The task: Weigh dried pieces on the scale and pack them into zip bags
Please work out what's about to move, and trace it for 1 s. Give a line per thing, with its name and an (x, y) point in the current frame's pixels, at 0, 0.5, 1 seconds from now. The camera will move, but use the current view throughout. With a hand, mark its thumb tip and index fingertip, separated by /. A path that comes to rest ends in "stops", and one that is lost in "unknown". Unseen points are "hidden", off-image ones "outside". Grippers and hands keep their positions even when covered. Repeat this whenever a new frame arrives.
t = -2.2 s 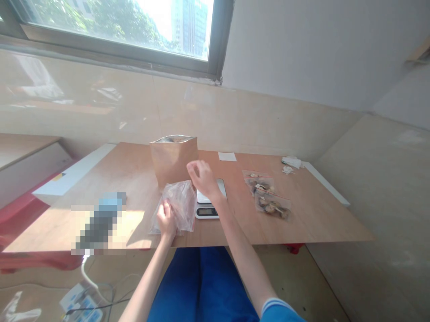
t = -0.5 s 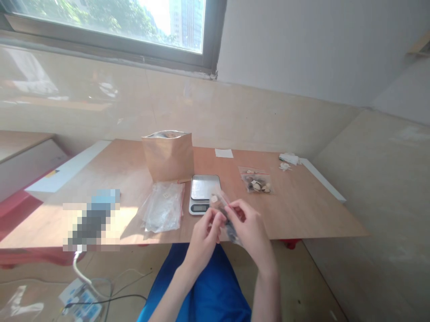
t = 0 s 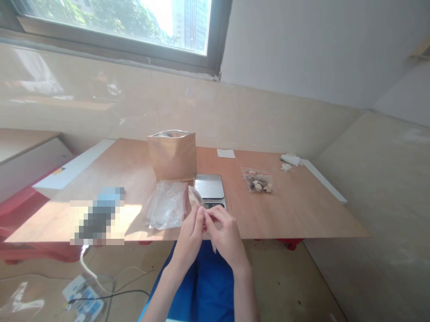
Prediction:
clear zip bag with red seal: (200, 210) (210, 213) (205, 219)
handful of dried slices: (200, 210) (210, 211) (202, 211)
left hand: (203, 209)/(208, 217) (187, 208)/(185, 223) (192, 208)/(197, 203)
right hand: (204, 213)/(196, 215) (231, 203)/(225, 204) (222, 208)/(220, 204)

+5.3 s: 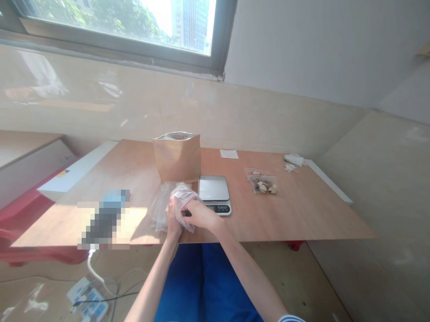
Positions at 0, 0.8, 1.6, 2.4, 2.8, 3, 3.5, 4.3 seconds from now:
clear zip bag with red seal: (263, 184) (263, 184) (263, 184) (263, 184) (263, 184) (263, 184) (264, 185) (203, 212)
handful of dried slices: (185, 212) hidden (201, 118) (186, 134) (186, 136) hidden hidden hidden
handful of dried slices: (265, 187) (265, 187) (265, 187) (265, 187) (265, 187) (265, 187) (264, 186) (205, 213)
left hand: (174, 197)/(180, 202) (171, 199)/(176, 194) (180, 205)/(182, 194) (180, 204)/(182, 193) (181, 204)/(182, 193) (181, 204)/(182, 193) (180, 203)/(182, 195) (201, 204)/(197, 212)
right hand: (184, 218)/(182, 219) (186, 189)/(185, 180) (201, 120)/(199, 115) (190, 135)/(182, 136) (184, 135)/(183, 138) (183, 138)/(179, 143) (255, 189)/(261, 181) (210, 202)/(210, 201)

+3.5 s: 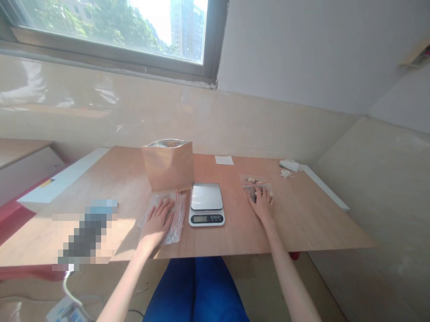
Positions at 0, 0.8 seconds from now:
clear zip bag with red seal: (259, 192) (189, 226)
handful of dried slices: (259, 193) (192, 227)
left hand: (172, 213)/(174, 203) (189, 216)/(186, 224)
right hand: (250, 196)/(257, 188) (200, 214)/(200, 212)

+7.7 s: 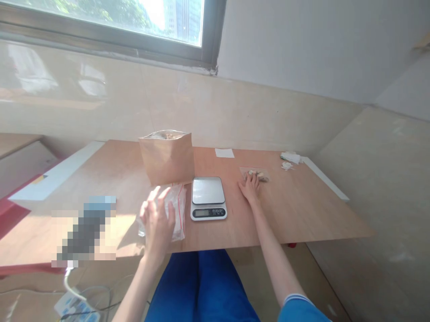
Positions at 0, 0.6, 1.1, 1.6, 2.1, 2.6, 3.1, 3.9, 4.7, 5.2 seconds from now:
clear zip bag with red seal: (255, 176) (230, 234) (202, 242) (196, 239) (197, 223) (184, 221) (187, 208) (178, 206) (165, 212) (165, 212)
handful of dried slices: (256, 176) (233, 241) (205, 248) (200, 235) (195, 221) (187, 220) (190, 202) (180, 211) (213, 195) (167, 126)
left hand: (169, 204)/(165, 191) (201, 224)/(203, 206) (196, 225)/(192, 240) (193, 221)/(195, 215) (169, 212)/(164, 233) (185, 209)/(197, 205) (178, 203)/(185, 194) (178, 200)/(179, 197) (166, 205)/(174, 194) (176, 208)/(177, 194)
right hand: (241, 182)/(246, 175) (252, 211)/(248, 216) (214, 217)/(217, 223) (194, 230)/(195, 243) (223, 213)/(240, 223) (210, 207)/(223, 216) (183, 204)/(178, 205) (174, 212)/(174, 203) (218, 187)/(212, 188) (163, 125)/(162, 129)

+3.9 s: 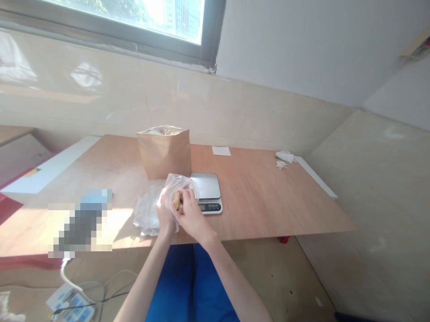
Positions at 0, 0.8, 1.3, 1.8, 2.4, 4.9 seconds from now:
clear zip bag with red seal: (176, 199) (162, 205) stops
handful of dried slices: (178, 201) (211, 187) (167, 121) (168, 127) hidden hidden
smartphone with charging cable: (83, 221) (83, 221) (83, 221) (83, 221) (83, 218) (83, 243)
left hand: (176, 194)/(177, 191) (163, 199)/(171, 189) (174, 202)/(174, 188) (120, 199)/(91, 193) (110, 203)/(76, 208) (98, 223)/(76, 225)
right hand: (172, 204)/(172, 196) (215, 180)/(209, 182) (162, 119)/(161, 123) (160, 126)/(168, 127) (217, 175)/(212, 177) (222, 184)/(215, 183)

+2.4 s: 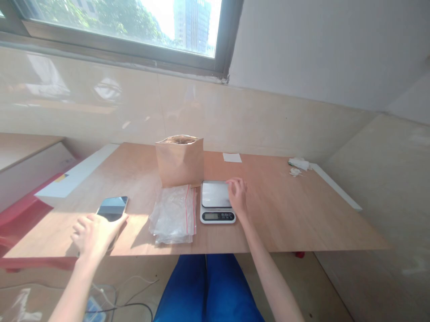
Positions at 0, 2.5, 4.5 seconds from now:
smartphone with charging cable: (105, 224) (104, 248) (114, 230)
left hand: (129, 209)/(99, 213) (118, 229)/(97, 229) (132, 224)/(108, 218)
right hand: (231, 183)/(226, 185) (236, 193)/(229, 191) (214, 158)/(206, 158)

